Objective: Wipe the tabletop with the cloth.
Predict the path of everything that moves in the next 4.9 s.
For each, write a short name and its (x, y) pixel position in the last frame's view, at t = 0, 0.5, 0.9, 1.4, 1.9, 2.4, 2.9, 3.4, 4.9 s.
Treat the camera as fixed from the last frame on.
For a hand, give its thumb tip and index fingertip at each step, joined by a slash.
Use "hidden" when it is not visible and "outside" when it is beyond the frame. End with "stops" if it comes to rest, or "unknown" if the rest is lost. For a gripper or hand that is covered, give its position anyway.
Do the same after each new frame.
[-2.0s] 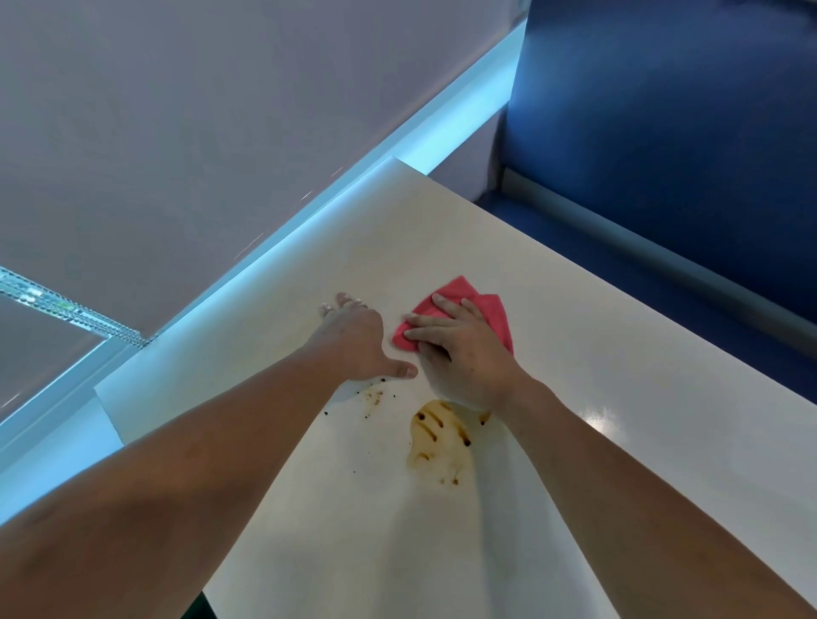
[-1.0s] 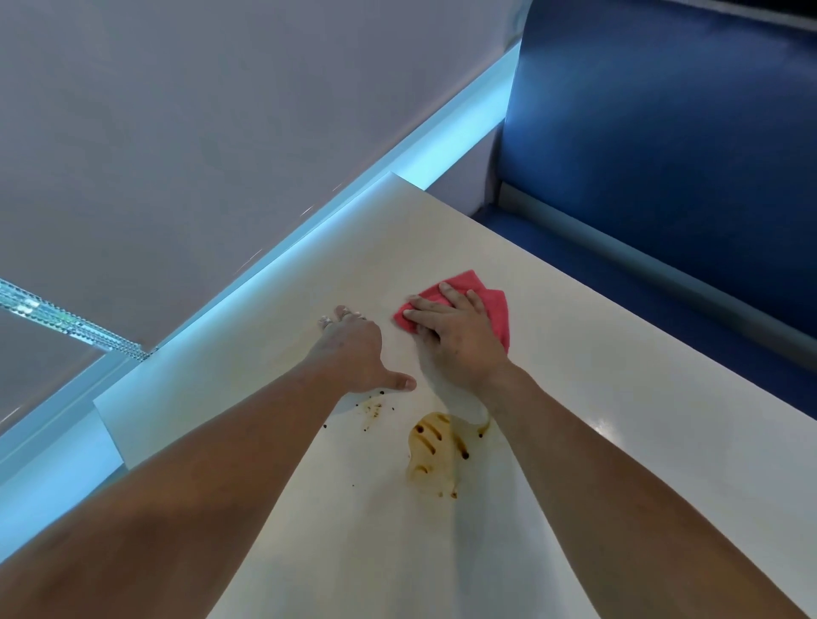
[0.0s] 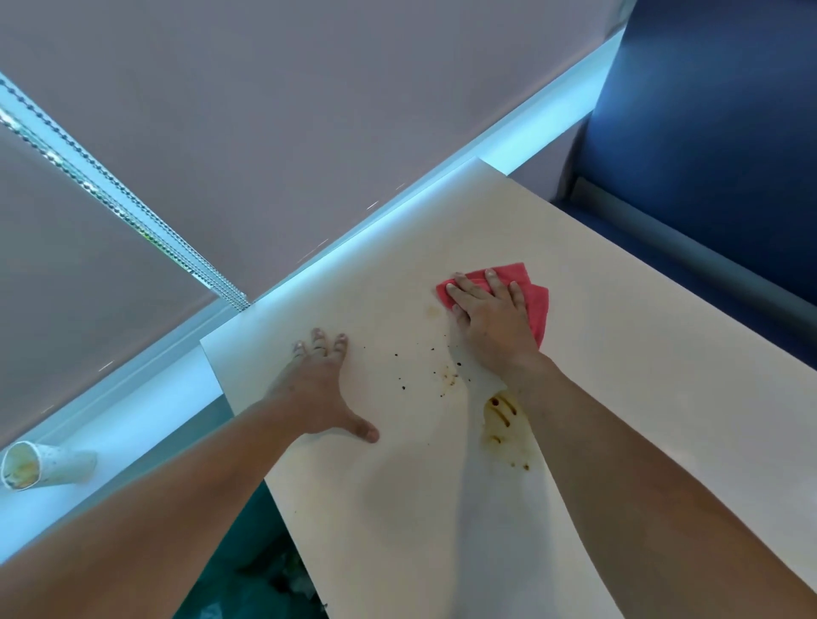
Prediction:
red cleaning cloth: (500, 301) (481, 288) (421, 319) (400, 326) (466, 319) (430, 361) (438, 340) (440, 379) (433, 516)
left hand: (383, 437)/(338, 327) (381, 436)/(336, 324) (369, 424)/(340, 315) (382, 417)/(354, 331) (361, 369)/(335, 333) (361, 348)/(359, 314) (448, 356)/(442, 335) (455, 382)/(470, 354) (434, 497)/(445, 463)
right hand: (461, 303)/(450, 282) (446, 293)/(432, 277) (390, 337)/(371, 326) (375, 350)/(366, 321) (434, 332)/(424, 308) (441, 339)/(431, 313) (538, 344)/(521, 325) (562, 371)/(534, 343) (563, 430)/(530, 393)

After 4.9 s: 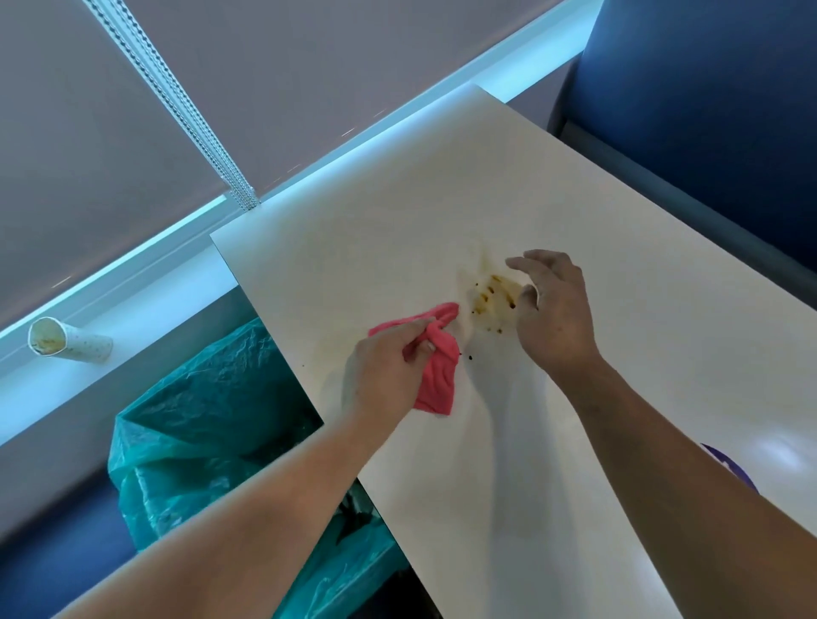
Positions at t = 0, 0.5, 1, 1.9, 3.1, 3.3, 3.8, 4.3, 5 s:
red cleaning cloth: (424, 354) (452, 359) (378, 354) (320, 398) (326, 364) (359, 383) (404, 400) (546, 341) (531, 332)
left hand: (425, 339)/(435, 314) (369, 317)/(375, 306) (336, 330)/(341, 322) (283, 329)/(304, 314) (294, 344)/(302, 318) (316, 345)/(315, 304) (315, 342)/(313, 301) (405, 330)/(376, 279) (445, 316)/(411, 250)
right hand: (533, 293)/(508, 263) (448, 381)/(461, 337) (387, 371)/(380, 347) (315, 401)/(321, 394) (329, 367)/(332, 367) (357, 381)/(361, 385) (397, 395)/(399, 400) (545, 354)/(570, 332) (533, 333)/(541, 311)

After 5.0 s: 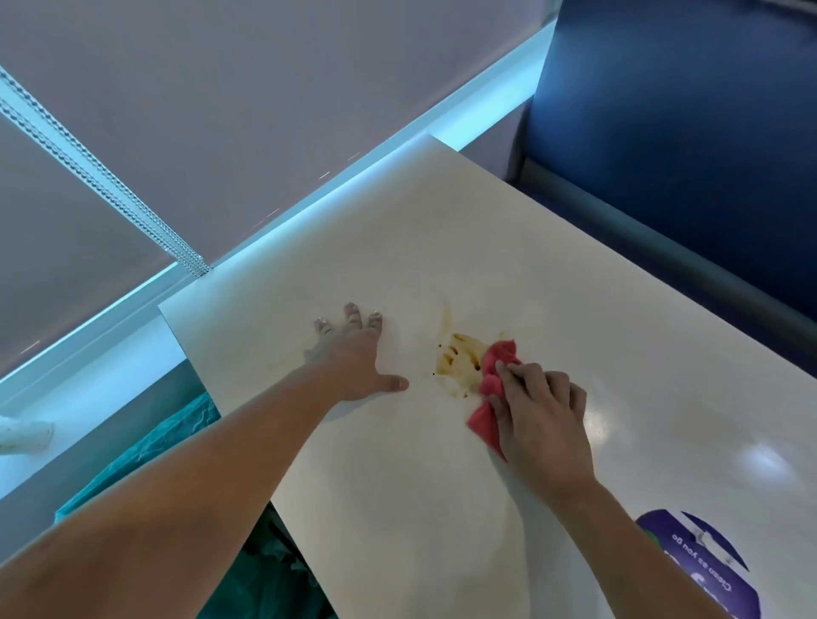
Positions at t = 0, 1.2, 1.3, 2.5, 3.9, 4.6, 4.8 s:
red cleaning cloth: (498, 394) (514, 336) (500, 327) (496, 370) (448, 347) (470, 385) (459, 336)
left hand: (409, 383)/(371, 311) (410, 386)/(374, 301) (410, 386)/(374, 299) stops
right hand: (500, 397)/(507, 370) (523, 329)/(519, 319) (509, 321)/(500, 310) (500, 363)/(482, 347) (455, 341)/(443, 324) (480, 376)/(466, 359) (468, 334)/(460, 316)

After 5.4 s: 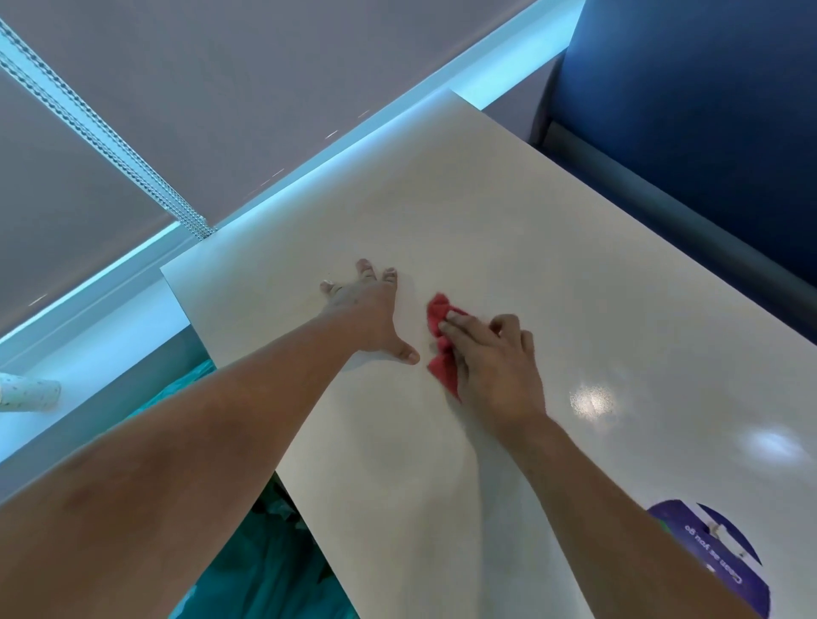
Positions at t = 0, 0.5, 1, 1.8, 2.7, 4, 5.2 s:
red cleaning cloth: (448, 343) (463, 351) (496, 371) (525, 389) (600, 361) (415, 284) (434, 186)
left hand: (419, 363)/(386, 268) (406, 346)/(378, 287) (408, 363)/(376, 291) (411, 356)/(377, 301) (394, 332)/(381, 300) (258, 310)/(262, 299) (228, 286)/(227, 269)
right hand: (452, 340)/(447, 323) (455, 370)/(459, 338) (492, 388)/(492, 348) (527, 409)/(522, 372) (584, 373)/(617, 333) (396, 304)/(418, 256) (412, 204)/(439, 172)

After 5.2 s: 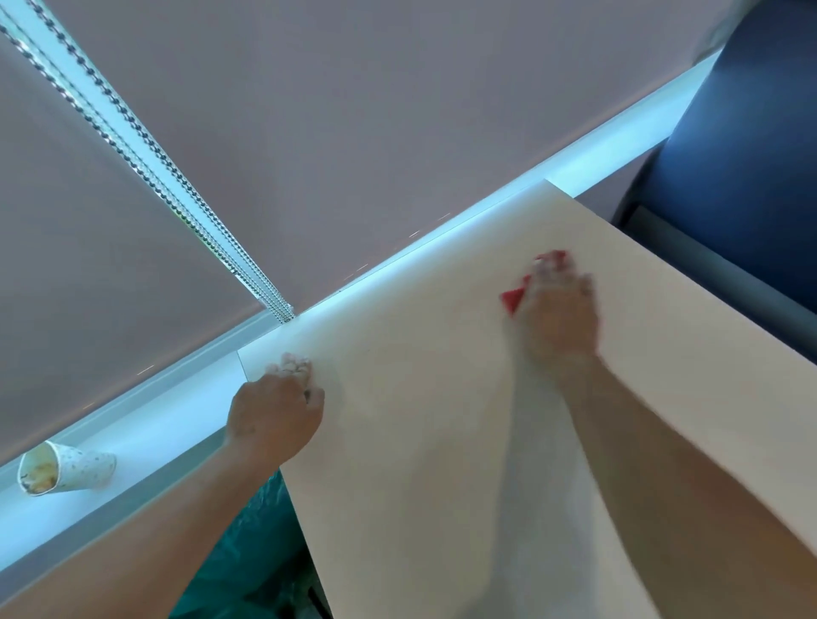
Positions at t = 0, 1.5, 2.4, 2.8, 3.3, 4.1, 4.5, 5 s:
red cleaning cloth: (536, 286) (567, 339) (807, 522) outside outside hidden hidden hidden
left hand: (306, 383)/(305, 358) (345, 448)/(350, 418) outside/(627, 594) outside outside outside outside unknown
right hand: (510, 304)/(541, 271) (544, 355)/(577, 318) (813, 538)/outside outside outside unknown

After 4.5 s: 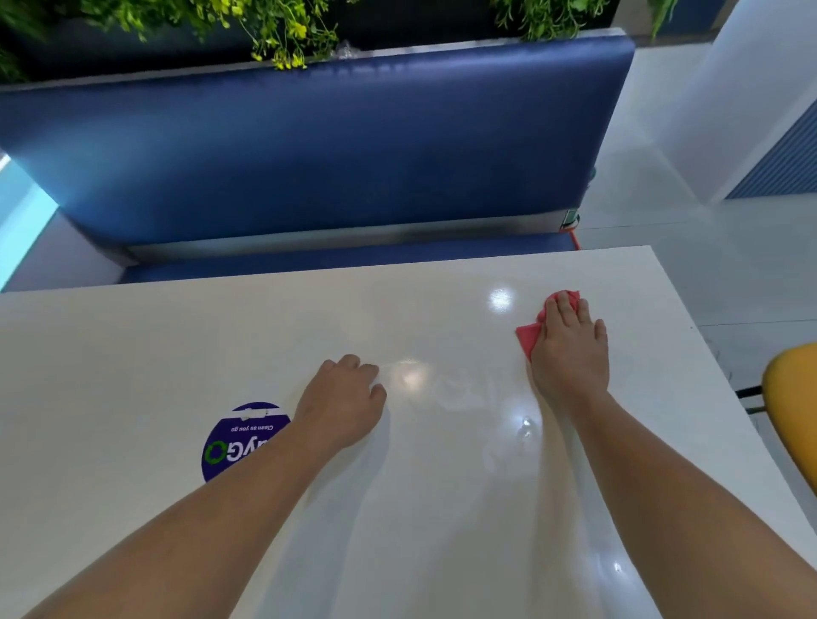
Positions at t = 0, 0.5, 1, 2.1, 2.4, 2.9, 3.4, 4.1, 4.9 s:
red cleaning cloth: (549, 325) (571, 317) (586, 307) (706, 442) (580, 414) (607, 411) (446, 389) (422, 453) (440, 487)
left hand: (373, 381)/(371, 370) (442, 334)/(420, 331) (617, 324)/(597, 288) (708, 474)/(740, 459) (604, 442)/(609, 404) (642, 443)/(643, 403) (479, 404)/(467, 369) (355, 489)/(359, 460) (375, 541)/(351, 459)
right hand: (540, 325)/(557, 301) (579, 284)/(580, 262) (676, 276)/(664, 271) (757, 378)/(733, 352) (677, 405)/(672, 368) (703, 385)/(700, 359) (675, 380)/(677, 345) (406, 485)/(412, 425) (428, 525)/(424, 464)

